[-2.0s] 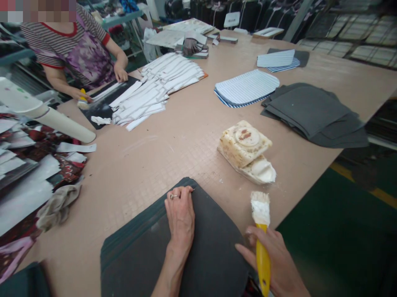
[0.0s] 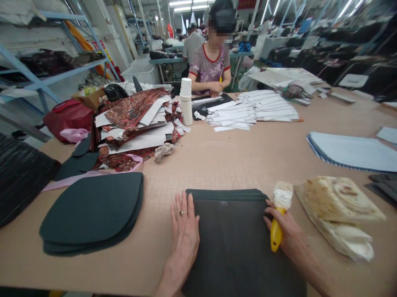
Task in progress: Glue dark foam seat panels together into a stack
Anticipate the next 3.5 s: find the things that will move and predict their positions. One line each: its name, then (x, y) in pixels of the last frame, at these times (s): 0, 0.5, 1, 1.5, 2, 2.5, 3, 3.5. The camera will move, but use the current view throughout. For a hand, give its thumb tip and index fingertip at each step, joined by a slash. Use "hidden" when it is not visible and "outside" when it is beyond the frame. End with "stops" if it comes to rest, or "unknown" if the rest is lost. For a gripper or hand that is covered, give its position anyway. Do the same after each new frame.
yellow-handled glue brush: (279, 214) (253, 213) (271, 219) (269, 218) (295, 244) (262, 209) (259, 210) (257, 207)
stack of dark gray foam seat panels: (239, 246) (230, 239) (232, 240) (234, 239) (227, 235) (231, 240) (234, 236) (234, 236)
left hand: (195, 215)/(194, 196) (230, 220)/(225, 201) (231, 216)/(227, 197) (224, 247)/(220, 220) (223, 245)/(220, 219) (257, 251)/(250, 222) (125, 272)/(107, 254) (171, 225)/(159, 213)
right hand: (266, 218)/(263, 213) (245, 213)/(241, 213) (256, 222)/(253, 219) (254, 221)/(252, 219) (275, 242)/(274, 239) (250, 208)/(246, 207) (247, 212)/(246, 210) (246, 210)/(245, 209)

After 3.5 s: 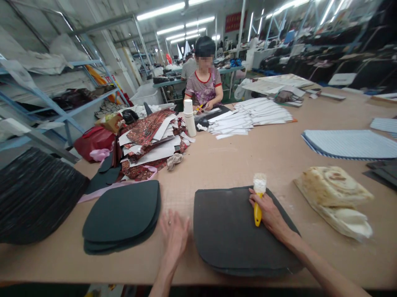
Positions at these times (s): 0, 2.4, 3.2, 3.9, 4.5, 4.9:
yellow-handled glue brush: (259, 198) outside (396, 253) stops
left hand: (189, 218)/(177, 211) (223, 207)/(222, 193) (222, 209)/(220, 195) (228, 207)/(228, 192) (206, 211)/(201, 197) (224, 220)/(223, 204)
right hand: (251, 202)/(250, 202) outside/(388, 250) (239, 204)/(237, 189) (271, 199)/(264, 189) (264, 203)/(260, 189) (247, 213)/(244, 198)

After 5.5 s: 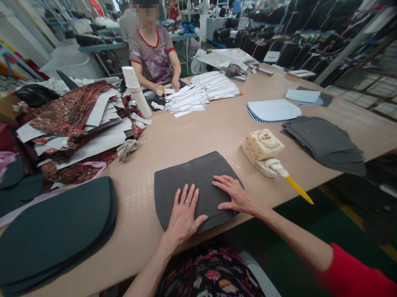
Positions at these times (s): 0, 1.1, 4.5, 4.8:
left hand: (205, 215)/(200, 191) (214, 196)/(208, 181) (164, 202)/(163, 194) (163, 197)/(165, 194)
right hand: (220, 208)/(213, 184) (213, 175)/(209, 166) (226, 176)/(223, 172) (224, 173)/(218, 177)

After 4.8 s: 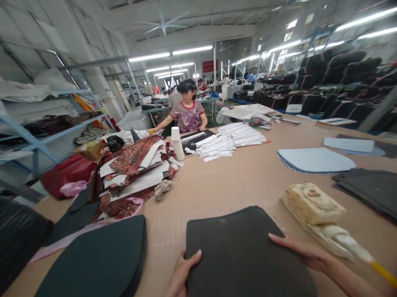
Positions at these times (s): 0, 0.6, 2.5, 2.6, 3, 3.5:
stack of dark gray foam seat panels: (245, 260) (227, 241) (214, 228) (215, 229) (213, 226) (207, 226)
left hand: (201, 250)/(201, 247) (183, 241)/(174, 225) (171, 240)/(165, 237) (171, 239)/(165, 236) (172, 237)/(166, 231) (163, 227)/(163, 221)
right hand: (270, 233)/(262, 236) (265, 232)/(254, 215) unknown

